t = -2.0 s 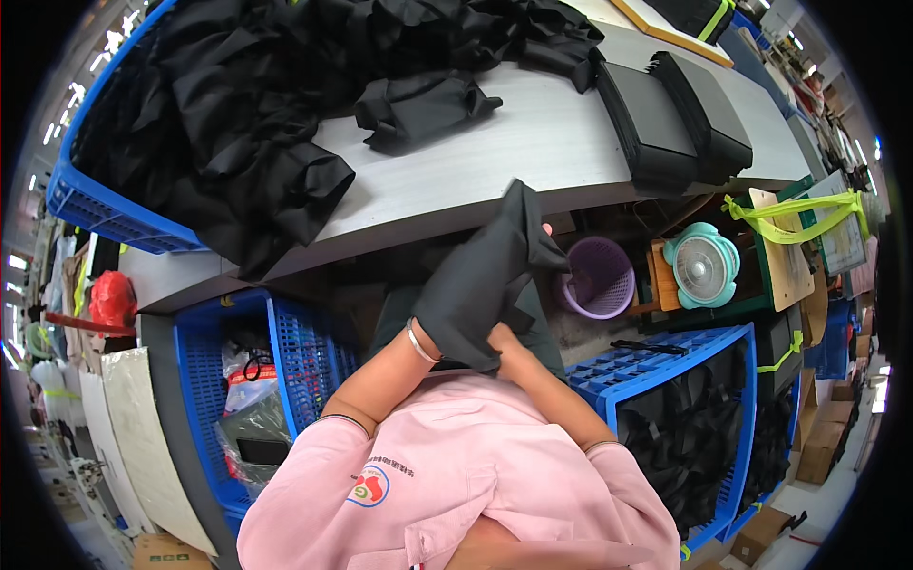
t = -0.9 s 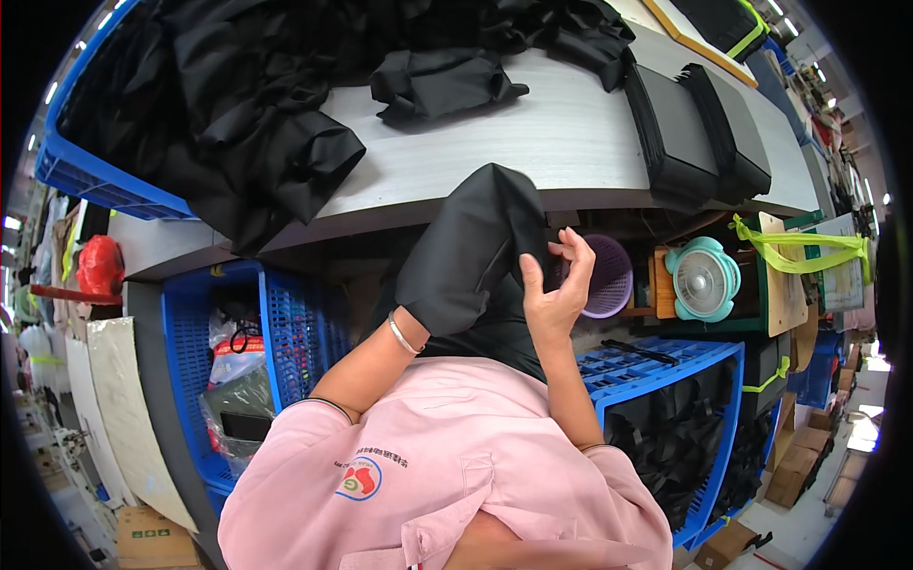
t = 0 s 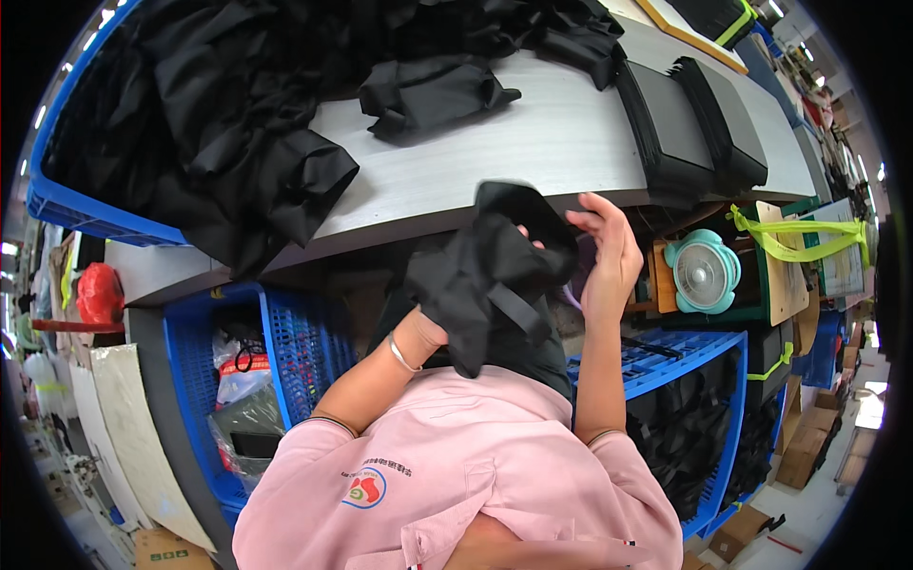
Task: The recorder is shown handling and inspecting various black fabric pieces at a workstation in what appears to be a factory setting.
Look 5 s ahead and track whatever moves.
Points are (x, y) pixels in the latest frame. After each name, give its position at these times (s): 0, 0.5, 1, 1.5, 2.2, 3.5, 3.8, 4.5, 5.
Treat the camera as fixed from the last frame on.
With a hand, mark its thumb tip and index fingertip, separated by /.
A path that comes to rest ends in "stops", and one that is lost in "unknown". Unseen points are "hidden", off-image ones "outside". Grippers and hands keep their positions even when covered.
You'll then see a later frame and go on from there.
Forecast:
black fabric sleeve with strap loop: (489, 274) (482, 274) (502, 199) (539, 128) (546, 136) (540, 114) stops
gray stiffener panel with black ends: (671, 121) (671, 121) (671, 121) (671, 121) (671, 121) (671, 121) (671, 121) (645, 112) (503, 212)
left hand: (487, 277)/(509, 236) (473, 262)/(506, 251) (456, 218)/(478, 206) (456, 154)/(453, 140) (534, 190)/(541, 165) (465, 150)/(460, 118) (482, 167)/(458, 133) (553, 232)/(564, 199) (509, 247)/(537, 200)
right hand: (597, 214)/(581, 203) (555, 245)/(549, 219) (605, 219)/(615, 217) (600, 185)/(590, 180) (558, 188)/(560, 175) (588, 186)/(607, 151) (652, 141)/(679, 130) (643, 192)/(649, 195) (547, 313)/(545, 313)

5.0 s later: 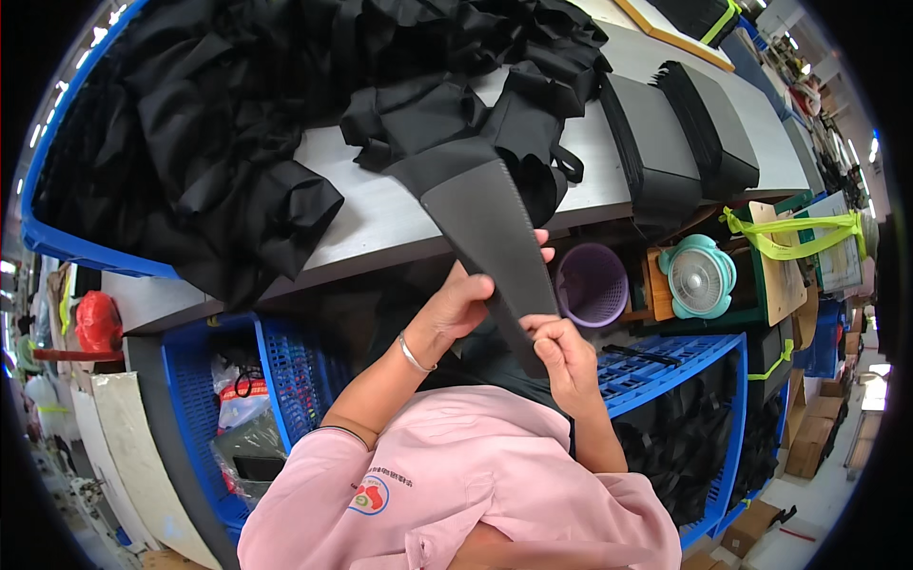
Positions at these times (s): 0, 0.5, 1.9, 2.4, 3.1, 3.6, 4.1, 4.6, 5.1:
black fabric sleeve with strap loop: (528, 131) (528, 131) (554, 175) (549, 183) (547, 192) (569, 182) (549, 183) (521, 181) (525, 183)
gray stiffener panel with black ends: (488, 239) (528, 264) (542, 298) (547, 298) (545, 296) hidden hidden hidden hidden
left hand: (494, 277)/(523, 223) (502, 258)/(505, 234) (508, 290)/(507, 225) (511, 261)/(530, 223) (518, 284)/(534, 239) (496, 273)/(507, 234) (488, 266)/(497, 248) (501, 274)/(505, 278) (463, 279)/(466, 274)
right hand: (537, 337)/(535, 337) (538, 318)/(543, 294) (575, 227)/(568, 207) (578, 232)/(560, 214) (571, 227)/(557, 207) (567, 226)/(569, 208) (505, 253)/(507, 241) (485, 244)/(496, 227) (484, 261)/(494, 250)

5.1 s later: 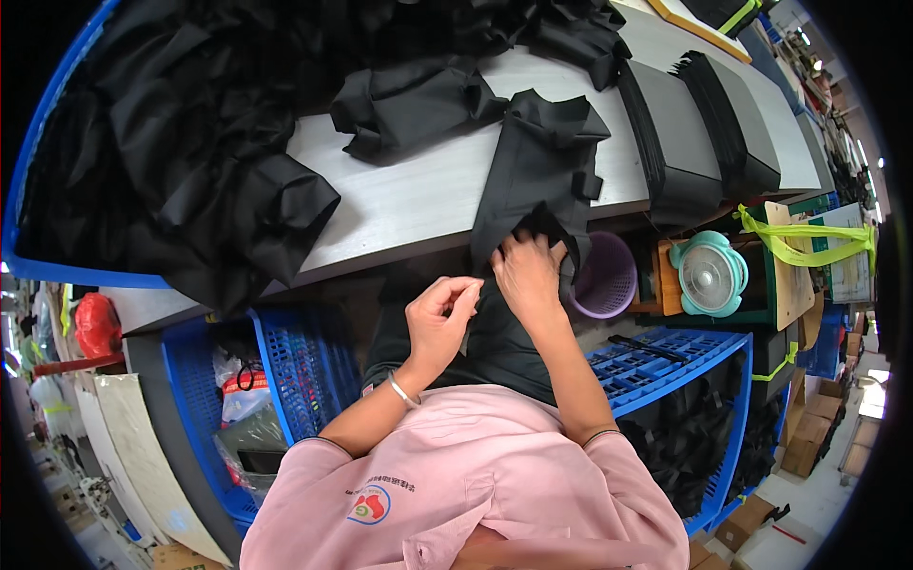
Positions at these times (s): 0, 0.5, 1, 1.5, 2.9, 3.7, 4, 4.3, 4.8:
black fabric sleeve with strap loop: (539, 178) (502, 256) (512, 305) (513, 314) hidden hidden hidden hidden hidden
black fabric sleeve with strap loop: (414, 107) (414, 107) (414, 107) (414, 107) (414, 107) (451, 123) (512, 200) (511, 194) (541, 207)
left hand: (470, 280)/(473, 273) (469, 264)/(480, 254) (471, 275)/(489, 276) (477, 290)/(497, 292) (509, 324)/(515, 307) (416, 151)/(423, 139) (445, 210)/(472, 213) (455, 218)/(476, 194) (485, 250)/(493, 218)
right hand: (492, 257)/(502, 244) (589, 299)/(584, 292) (557, 291)/(548, 280) (548, 310)/(542, 277) (609, 409)/(630, 392) (621, 395)/(622, 395) (579, 328)/(583, 314) (544, 253)/(546, 244) (572, 279)/(584, 271)

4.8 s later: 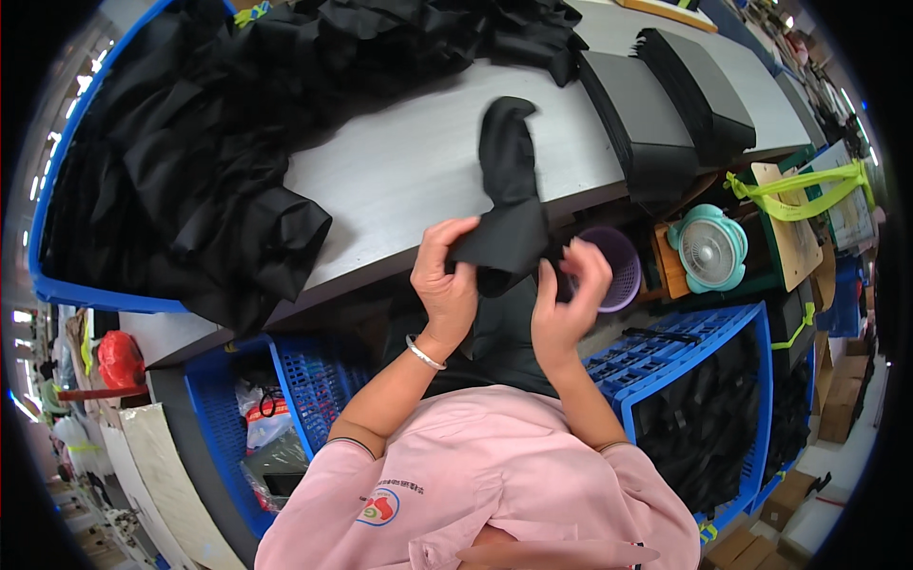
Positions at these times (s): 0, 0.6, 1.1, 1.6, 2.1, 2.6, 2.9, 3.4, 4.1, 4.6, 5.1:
black fabric sleeve with strap loop: (508, 199) (583, 266) (558, 309) (581, 239) (451, 247) (510, 247) (447, 327) (546, 319) (432, 286) (435, 308) (477, 291)
left hand: (468, 250)/(467, 217) (563, 382)/(600, 372) (513, 221)/(508, 217) (547, 318)/(557, 295) (423, 164)/(427, 159) (508, 265)/(506, 249) (464, 217)/(461, 211) (500, 306)/(525, 299) (452, 291)/(476, 273) (445, 295)/(462, 268) (469, 304)/(478, 268)
right hand: (552, 264)/(561, 254) (575, 179)/(564, 163) (525, 223)/(528, 192) (565, 185)/(570, 156) (464, 316)/(463, 292) (527, 238)/(561, 194) (521, 266)/(498, 274) (467, 287)/(460, 270) (532, 286)/(528, 286) (489, 277)/(503, 248) (546, 211)/(555, 173)

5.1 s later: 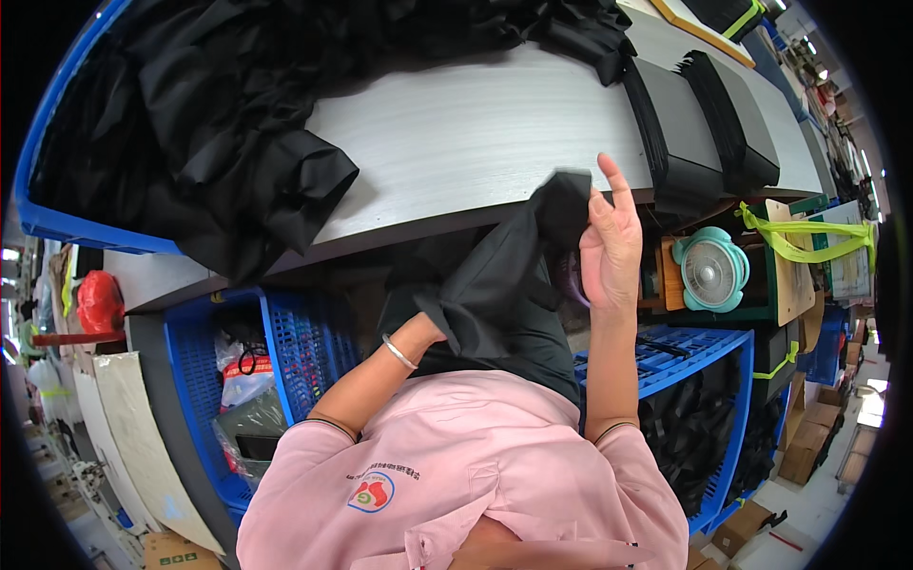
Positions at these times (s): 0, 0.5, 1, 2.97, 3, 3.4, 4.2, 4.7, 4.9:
black fabric sleeve with strap loop: (502, 271) (482, 251) (496, 150) (515, 139) (515, 139) (513, 120) stops
gray stiffener panel with black ends: (680, 121) (680, 121) (680, 121) (680, 121) (680, 121) (680, 121) (675, 113) (572, 196) (560, 238)
left hand: (487, 282)/(499, 248) (456, 259)/(484, 239) (422, 183)/(439, 167) (504, 203)/(495, 191) (504, 206)/(494, 192) (449, 162)/(452, 136) (503, 174)/(502, 155) (552, 233)/(579, 235) (550, 259)/(579, 244)
right hand: (589, 203)/(598, 167) (551, 226)/(561, 194) (605, 150)/(604, 160) (579, 180)/(576, 181) (571, 183)/(570, 186) (581, 183)/(591, 189) (666, 135)/(678, 136) (579, 281)/(582, 271) (562, 326)/(558, 327)

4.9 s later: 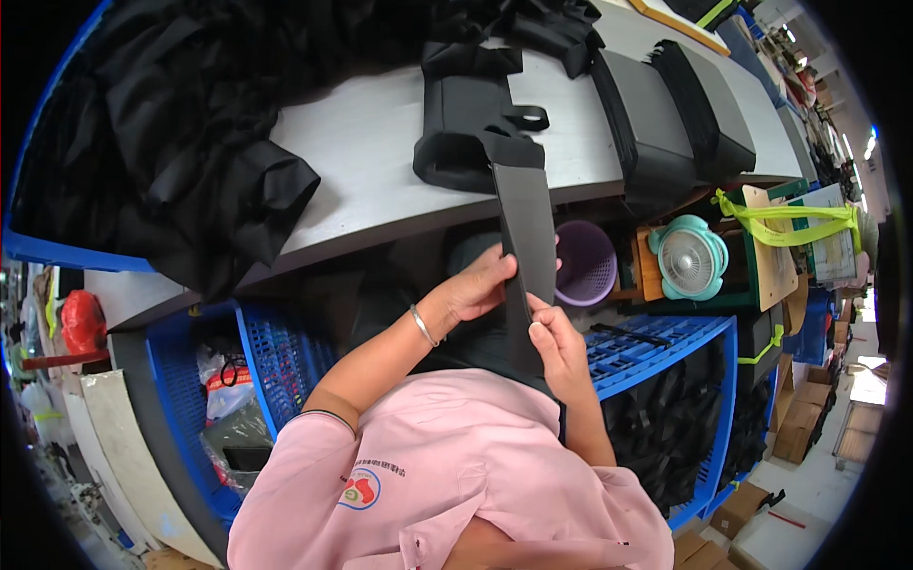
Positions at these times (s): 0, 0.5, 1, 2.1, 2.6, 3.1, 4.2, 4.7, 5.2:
black fabric sleeve with strap loop: (469, 114) (469, 114) (478, 98) (508, 156) (547, 170) (539, 179) (540, 165) (513, 163) (519, 171)
gray stiffener panel with black ends: (525, 235) (522, 252) (512, 226) hidden (523, 286) (528, 290) hidden hidden hidden
left hand: (515, 257)/(548, 240) (527, 263)/(527, 247) (445, 165)/(448, 143) (511, 285)/(533, 252) (488, 260)/(505, 210) (507, 273)/(524, 232) (474, 244)/(489, 241) (492, 262)/(496, 258) (450, 276)/(445, 260)
right hand: (533, 324)/(530, 325) (522, 308)/(539, 271) (531, 268)/(536, 237) (506, 236)/(508, 223) (563, 218)/(550, 194) (561, 217)/(545, 194) (490, 232)/(496, 215) (482, 242)/(486, 226) (486, 246)/(491, 236)

